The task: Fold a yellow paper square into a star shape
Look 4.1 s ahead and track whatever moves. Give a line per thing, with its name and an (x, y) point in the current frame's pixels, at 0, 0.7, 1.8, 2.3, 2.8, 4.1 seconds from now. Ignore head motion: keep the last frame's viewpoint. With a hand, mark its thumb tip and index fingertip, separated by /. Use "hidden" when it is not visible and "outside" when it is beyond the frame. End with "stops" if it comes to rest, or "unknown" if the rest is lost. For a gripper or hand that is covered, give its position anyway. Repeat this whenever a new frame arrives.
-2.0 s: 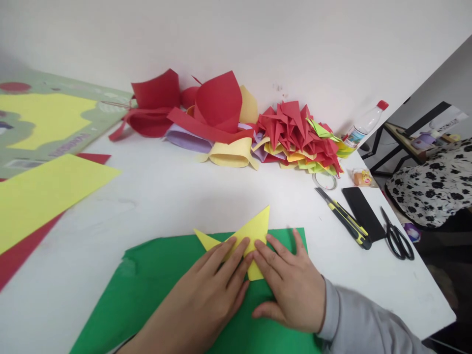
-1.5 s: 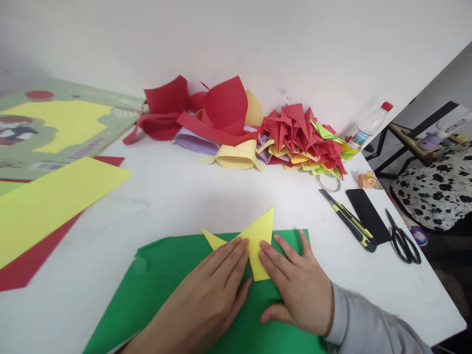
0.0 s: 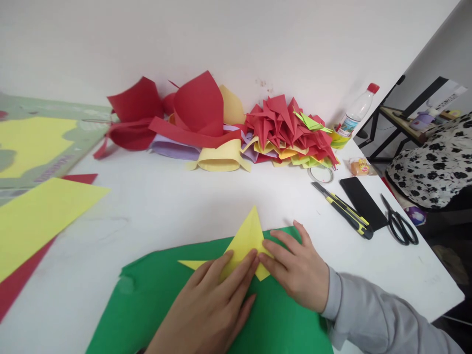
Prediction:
left hand: (248, 289)/(260, 265) (238, 279)/(251, 265) (239, 279)/(250, 268) (240, 278)/(250, 264) (233, 277)/(247, 269) (242, 277)/(250, 263)
right hand: (269, 262)/(259, 258) (268, 265)/(259, 260) (262, 265)/(264, 238) (255, 281)/(250, 260) (256, 282)/(248, 263) (279, 266)/(279, 262)

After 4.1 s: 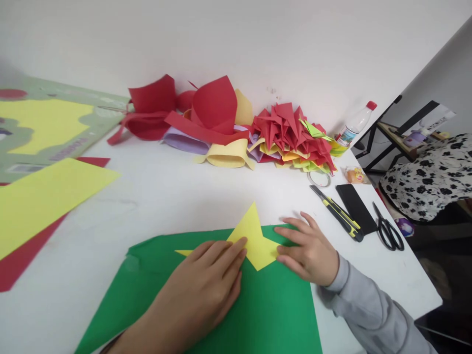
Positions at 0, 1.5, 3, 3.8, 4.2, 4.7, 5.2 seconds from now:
left hand: (241, 265)/(248, 255) (248, 273)/(254, 263) (250, 270)/(267, 259) (262, 272)/(269, 261) (256, 267)/(268, 256) (260, 287)/(267, 266) (258, 282)/(266, 268)
right hand: (276, 259)/(274, 256) (267, 251)/(263, 242) (282, 266)/(266, 254) (279, 257)/(275, 260) (287, 254)/(288, 257) (291, 251)/(298, 263) (298, 249)/(294, 250)

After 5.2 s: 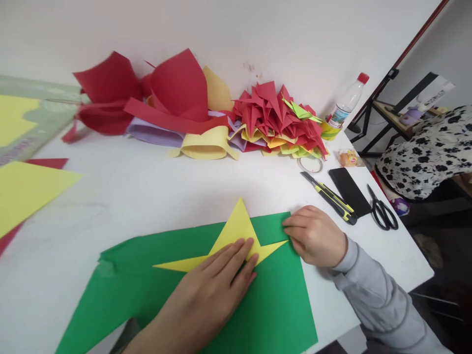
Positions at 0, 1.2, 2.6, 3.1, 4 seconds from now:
folded yellow origami paper: (237, 235) (239, 235) (238, 237) (239, 234) (223, 238)
left hand: (247, 275)/(256, 259) (242, 277)/(258, 263) (245, 281)/(255, 264) (252, 261)/(264, 250) (263, 253)/(270, 239)
right hand: (289, 237)/(286, 239) (285, 247)/(289, 256) (275, 252)/(278, 255) (288, 242)/(286, 242) (273, 244)/(267, 237)

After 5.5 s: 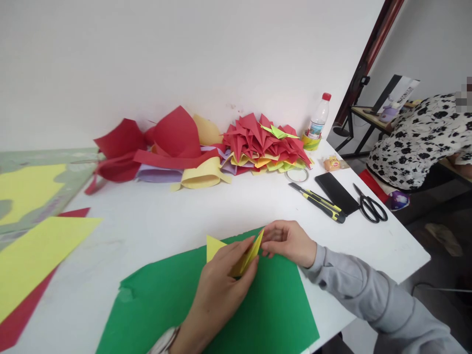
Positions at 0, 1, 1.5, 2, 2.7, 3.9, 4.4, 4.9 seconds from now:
folded yellow origami paper: (232, 256) (231, 256) (231, 260) (233, 261) (234, 261) (238, 246) (233, 246) (232, 244)
left hand: (253, 258)/(257, 241) (256, 250)/(262, 265) (260, 250)/(261, 268) (260, 251)/(262, 268) (262, 252)/(260, 273) (228, 270)/(246, 262) (222, 278)/(223, 278) (223, 276)/(225, 281)
right hand: (257, 250)/(259, 239) (256, 249)/(256, 251) (254, 250)/(257, 252) (259, 242)/(260, 252) (255, 243)/(265, 248) (249, 274)/(254, 267) (241, 287)/(237, 269) (246, 266)/(237, 263)

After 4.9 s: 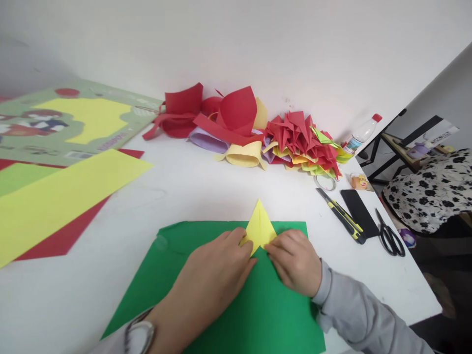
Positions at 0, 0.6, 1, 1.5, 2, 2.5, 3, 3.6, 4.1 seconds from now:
folded yellow origami paper: (260, 229) (261, 229) (260, 228) (260, 230) (266, 235) stops
left hand: (245, 257)/(244, 262) (249, 250)/(245, 258) (243, 253)/(237, 266) (262, 274)/(259, 266) (257, 261)/(261, 266) (265, 256)/(267, 260) (263, 254)/(267, 258) (263, 255)/(267, 260) (262, 257)/(269, 265)
right hand: (271, 254)/(262, 249) (277, 235)/(267, 229) (270, 260)/(267, 250) (274, 256)/(271, 238) (274, 257)/(264, 243) (271, 263)/(268, 246) (268, 268)/(268, 241) (270, 267)/(268, 240) (270, 265)/(268, 236)

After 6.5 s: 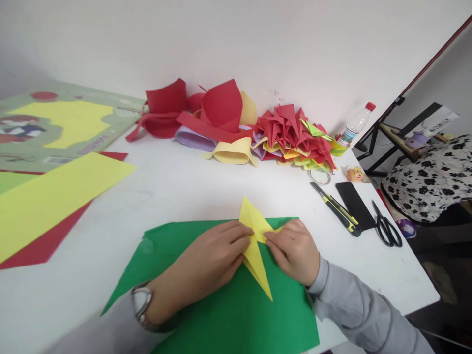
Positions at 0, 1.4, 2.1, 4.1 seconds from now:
folded yellow origami paper: (255, 237) (257, 238) (257, 236) (249, 244)
left hand: (244, 245)/(250, 251) (241, 246)/(248, 253) (233, 240)/(236, 242) unknown
right hand: (268, 240)/(262, 238) (262, 245)/(258, 249) (262, 245)/(258, 248) (258, 254)/(248, 250)

